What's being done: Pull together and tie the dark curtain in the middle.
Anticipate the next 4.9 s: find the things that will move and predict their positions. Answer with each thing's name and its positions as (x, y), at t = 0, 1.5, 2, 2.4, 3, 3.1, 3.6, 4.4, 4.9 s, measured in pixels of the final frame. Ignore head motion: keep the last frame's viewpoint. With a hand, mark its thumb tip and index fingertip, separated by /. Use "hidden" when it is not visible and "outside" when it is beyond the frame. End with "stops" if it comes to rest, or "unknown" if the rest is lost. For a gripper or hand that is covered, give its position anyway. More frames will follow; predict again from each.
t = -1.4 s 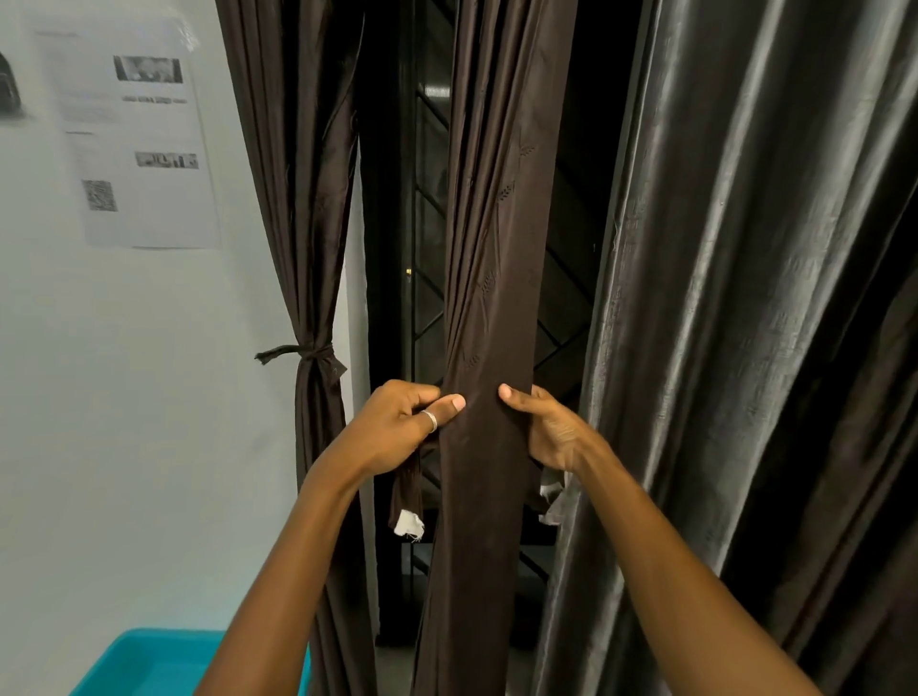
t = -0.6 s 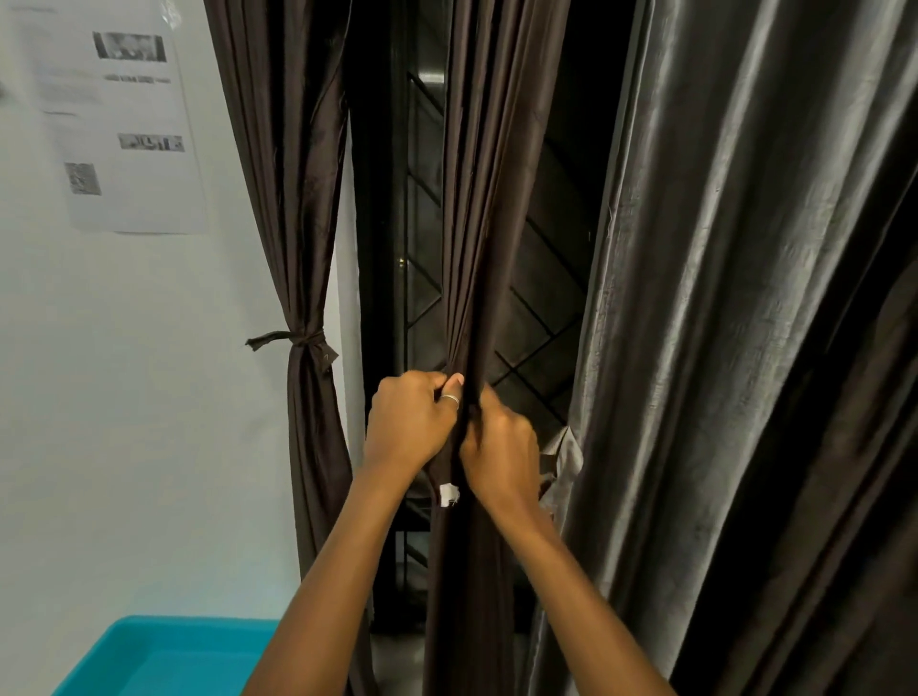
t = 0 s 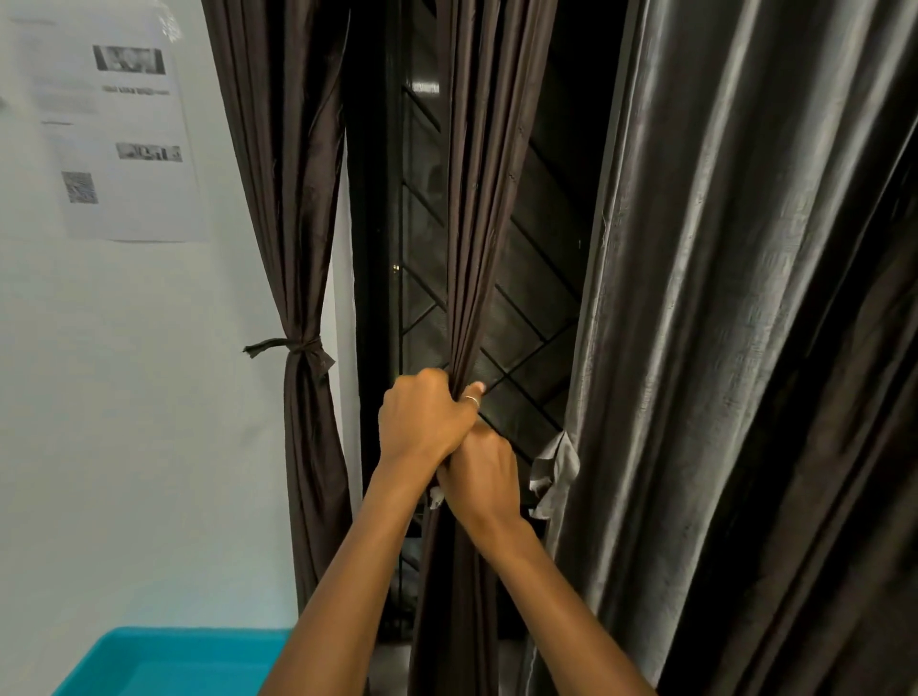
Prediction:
dark brown curtain: (468, 342) (447, 340) (441, 330) (440, 324) (440, 333) (443, 338) (451, 347) (444, 345) (450, 333)
brown fabric tie with white tag: (435, 491) (445, 441) (444, 437) (440, 439) (438, 435) (445, 437) (451, 414) (445, 388) (443, 381)
left hand: (483, 381)/(449, 411) (437, 372)/(413, 408) (450, 358)/(439, 359) (480, 373)/(437, 383) (450, 396)/(432, 407) (452, 397)/(438, 412) (445, 393)/(457, 400) (430, 400)/(440, 416) (427, 389)/(443, 389)
right hand: (453, 439)/(450, 434) (449, 414)/(440, 401) (422, 437)/(428, 404) (422, 441)/(424, 417) (436, 447)/(428, 418) (445, 451)/(450, 426) (454, 450)/(450, 456) (444, 391)/(445, 392) (443, 371)/(463, 356)

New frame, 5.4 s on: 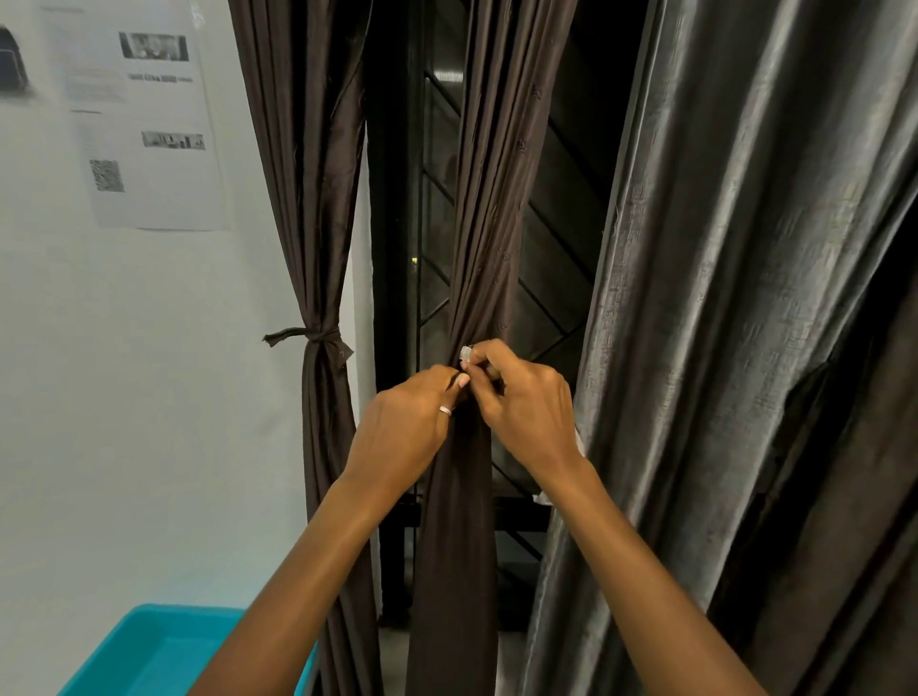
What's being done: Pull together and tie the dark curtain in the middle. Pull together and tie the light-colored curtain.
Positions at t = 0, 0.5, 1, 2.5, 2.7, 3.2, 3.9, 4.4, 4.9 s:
dark brown curtain: (478, 324) (477, 328) (466, 332) (474, 345) (487, 347) stops
light gray curtain: (700, 330) (700, 330) (700, 330) (700, 330) (700, 330) (700, 330) (700, 330) (718, 370) (720, 373)
brown fabric tie with white tag: (466, 369) (472, 388) (467, 389) (482, 392) (489, 389) (496, 362) stops
gray fabric tie: (542, 497) (542, 497) (542, 497) (542, 497) (542, 497) (542, 497) (577, 451) (594, 459) (606, 469)
left hand: (462, 380)/(453, 381) (465, 375)/(459, 381) (456, 362)/(457, 383) (461, 390)/(452, 395) (471, 394)/(463, 388) (494, 442)/(491, 441) (565, 464)/(556, 459) (561, 470)/(548, 460) (575, 445)/(554, 459)
right hand: (471, 363)/(475, 360) (455, 414)/(478, 404) (480, 397)/(478, 393) (505, 399)/(504, 400) (502, 409)/(500, 405) (529, 452)/(525, 446) (588, 452)/(586, 448) (571, 444)/(574, 450) (566, 467)/(559, 474)

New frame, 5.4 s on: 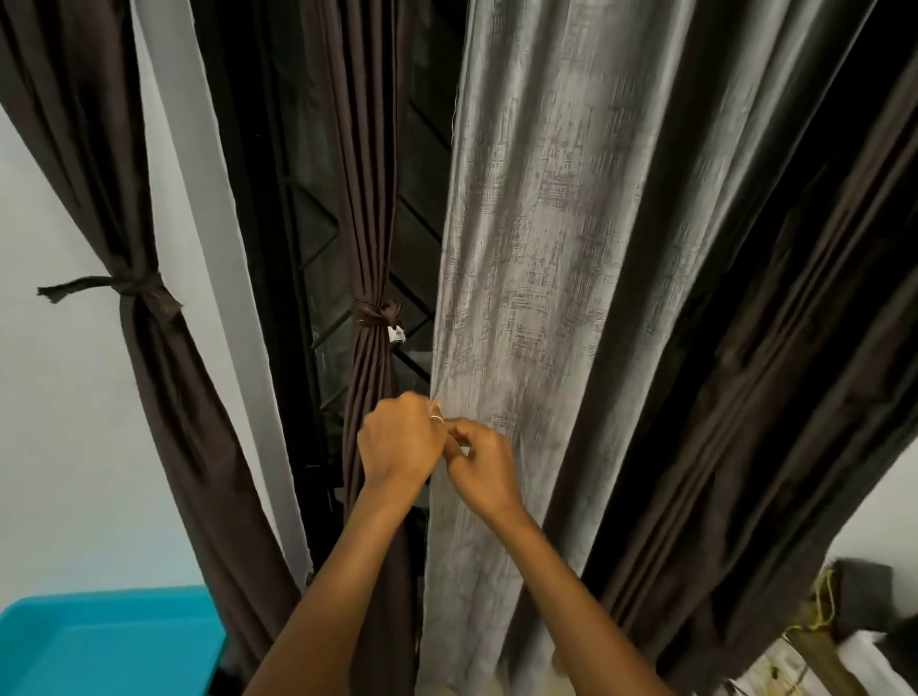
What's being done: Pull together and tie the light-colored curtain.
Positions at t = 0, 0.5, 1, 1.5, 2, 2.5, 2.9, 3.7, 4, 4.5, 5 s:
light gray curtain: (545, 330) (528, 323) (518, 319) (565, 323) (567, 327) (572, 333) (575, 336) (565, 343) (584, 348) (593, 348) (603, 348)
gray fabric tie: (456, 446) (404, 466) (393, 464) hidden hidden hidden hidden hidden hidden hidden hidden
left hand: (435, 398)/(429, 431) (425, 395)/(399, 435) (407, 389)/(385, 429) (478, 401)/(461, 439) (476, 406)/(473, 441) (503, 384)/(480, 421) (486, 390)/(473, 412) (464, 384)/(454, 426) (509, 397)/(494, 437) (517, 390)/(505, 435) (516, 405)/(514, 427)
right hand: (444, 438)/(428, 438) (545, 386)/(579, 373) (576, 392)/(599, 415) (491, 406)/(499, 431) (490, 417)/(484, 432) (488, 415)/(482, 433) (487, 419)/(476, 424) (636, 410)/(656, 445) (554, 413)/(575, 447) (511, 412)/(501, 420) (524, 439)/(512, 455)

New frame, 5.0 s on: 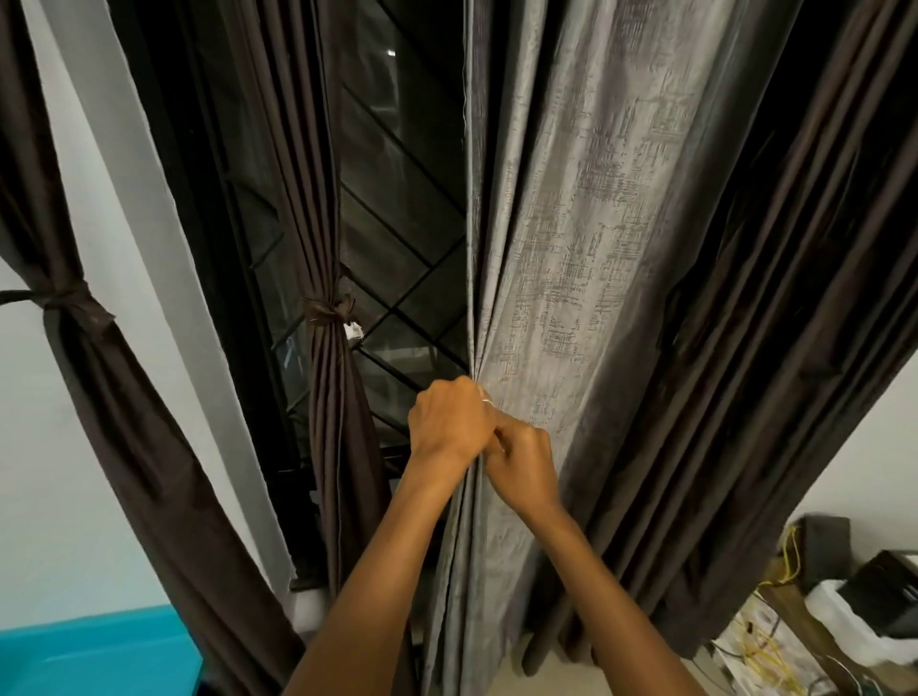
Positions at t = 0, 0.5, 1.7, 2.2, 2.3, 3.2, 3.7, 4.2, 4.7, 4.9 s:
light gray curtain: (542, 330) (553, 325) (594, 342) (606, 346) (611, 349) (609, 359) (628, 357) (624, 370) (600, 361) (594, 358)
left hand: (474, 394)/(474, 416) (474, 381)/(469, 417) (520, 389)/(504, 425) (519, 392)/(514, 435) (520, 392)/(515, 438) (546, 411)/(526, 442) (546, 413)/(535, 459) (553, 415)/(544, 468) (544, 409)/(536, 458) (538, 406)/(529, 454)
right hand: (485, 427)/(472, 443) (588, 371)/(612, 358) (559, 398)/(561, 415) (532, 411)/(524, 420) (531, 412)/(523, 418) (545, 450)/(530, 459) (610, 430)/(602, 428) (672, 362)/(699, 346) (642, 357)/(654, 333) (630, 360)/(625, 341)

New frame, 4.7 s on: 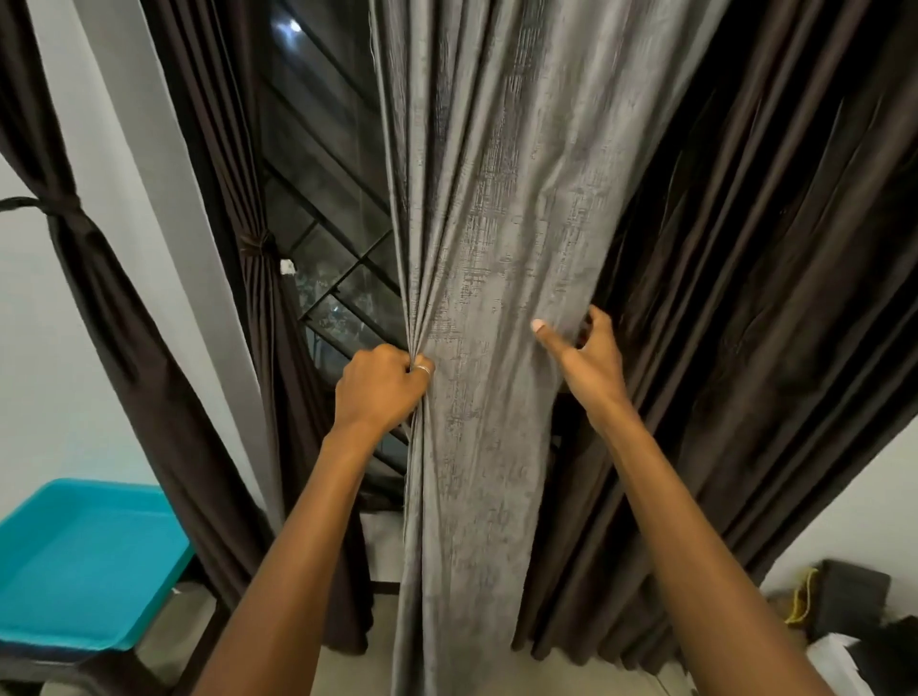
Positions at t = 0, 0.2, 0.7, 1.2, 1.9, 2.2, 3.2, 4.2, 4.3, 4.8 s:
light gray curtain: (491, 319) (484, 314) (502, 318) (458, 323) (490, 316) (514, 317) (465, 303) (455, 301) (463, 301) (460, 306)
left hand: (421, 354)/(395, 394) (421, 351)/(393, 390) (430, 350)/(406, 389) (443, 358)/(418, 396) (430, 354)/(405, 393) (432, 353)/(407, 391) (457, 342)/(422, 394) (425, 351)/(389, 384) (429, 350)/(396, 381) (447, 350)/(425, 387)
right hand: (534, 320)/(577, 304) (521, 322)/(534, 306) (572, 359)/(583, 390) (465, 383)/(456, 383) (537, 351)/(539, 365) (605, 353)/(619, 363) (438, 396)/(426, 380) (463, 356)/(470, 341) (470, 355)/(479, 345) (450, 384)/(449, 376)

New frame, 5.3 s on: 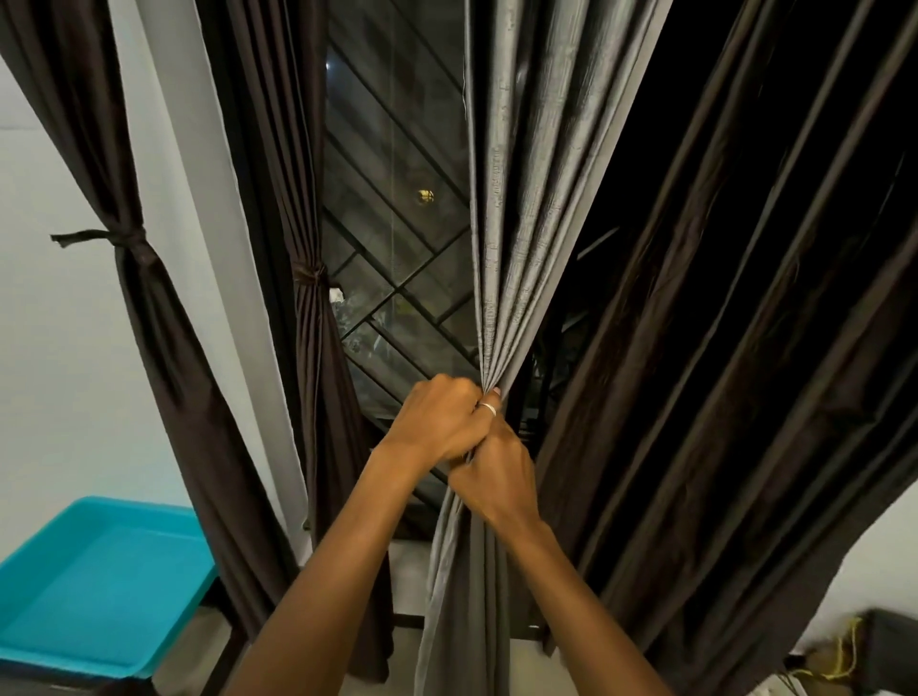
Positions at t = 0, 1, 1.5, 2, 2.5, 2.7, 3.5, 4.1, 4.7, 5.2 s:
light gray curtain: (502, 344) (487, 347) (495, 347) (495, 345) (498, 344) (498, 346) (489, 339) (475, 334) (489, 337) (493, 340)
gray fabric tie: hidden (446, 449) (454, 451) (459, 417) (465, 414) (463, 414) (388, 467) (515, 438) (528, 432) (541, 439)
left hand: (496, 389)/(465, 426) (435, 424)/(461, 415) (458, 407)/(461, 382) (482, 415)/(474, 397) (478, 425)/(471, 401) (474, 416)/(468, 409) (482, 402)/(470, 391) (471, 420)/(487, 375) (479, 407)/(478, 386) (486, 422)/(500, 384)
right hand: (456, 453)/(464, 415) (477, 447)/(469, 404) (481, 448)/(474, 407) (480, 449)/(473, 403) (477, 448)/(471, 409) (483, 447)/(476, 413) (457, 449)/(453, 417) (500, 409)/(472, 385) (509, 411)/(501, 415) (520, 410)/(497, 407)

